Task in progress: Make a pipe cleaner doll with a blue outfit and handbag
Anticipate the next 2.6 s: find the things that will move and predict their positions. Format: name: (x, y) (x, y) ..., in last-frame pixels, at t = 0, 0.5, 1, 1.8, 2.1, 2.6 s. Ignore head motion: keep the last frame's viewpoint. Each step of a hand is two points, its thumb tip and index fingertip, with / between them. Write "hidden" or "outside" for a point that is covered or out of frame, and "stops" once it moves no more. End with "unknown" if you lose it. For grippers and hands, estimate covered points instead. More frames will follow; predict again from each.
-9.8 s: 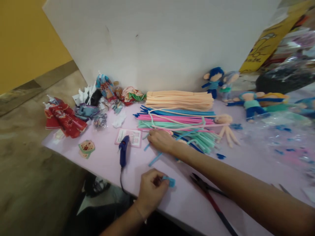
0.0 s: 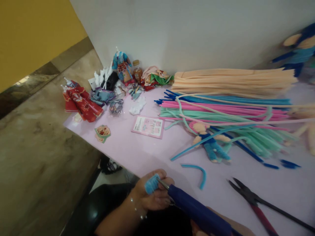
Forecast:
small woven blue pipe cleaner handbag piece: (152, 184) (148, 180) (126, 167) (117, 170) (119, 170) (127, 177)
left hand: (166, 175)/(158, 179) (161, 171)/(154, 175) (137, 157)/(132, 161) (125, 163)/(121, 163) (127, 163)/(123, 164) (135, 169)/(131, 169)

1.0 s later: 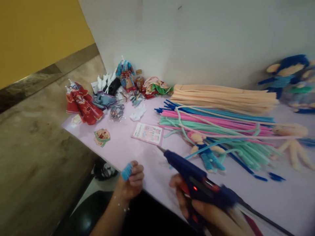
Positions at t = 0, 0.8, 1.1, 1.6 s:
small woven blue pipe cleaner handbag piece: (127, 172) (116, 175) (119, 176) (126, 183)
left hand: (137, 163)/(132, 166) (125, 168)/(121, 169) (126, 169)/(123, 169) (134, 175)/(130, 175)

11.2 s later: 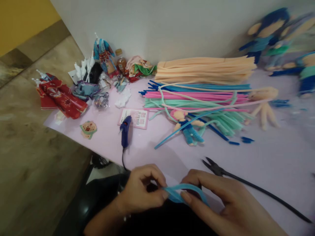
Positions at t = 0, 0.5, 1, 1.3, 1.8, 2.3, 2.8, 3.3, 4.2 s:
small woven blue pipe cleaner handbag piece: (174, 196) (176, 197) (173, 193) (174, 193) (179, 203) (177, 208) (174, 205) (174, 204) (178, 206)
short bent light blue pipe cleaner: (191, 187) (191, 186) (195, 190) (194, 217) (199, 218) (198, 219) (196, 212) (196, 210) (199, 214)
left hand: (170, 194)/(163, 189) (171, 194)/(164, 188) (173, 197)/(166, 186) (164, 197)/(162, 185) (175, 207)/(170, 203) (174, 209)/(172, 206) (174, 209)/(169, 204) (175, 206)/(170, 202) (178, 208)/(170, 202)
right hand: (183, 187)/(183, 201) (179, 182)/(183, 200) (177, 191)/(176, 196) (186, 193)/(181, 201) (188, 203)/(182, 202) (188, 205)/(184, 212) (187, 202)/(183, 209) (188, 200)/(184, 207) (188, 201)/(185, 210)

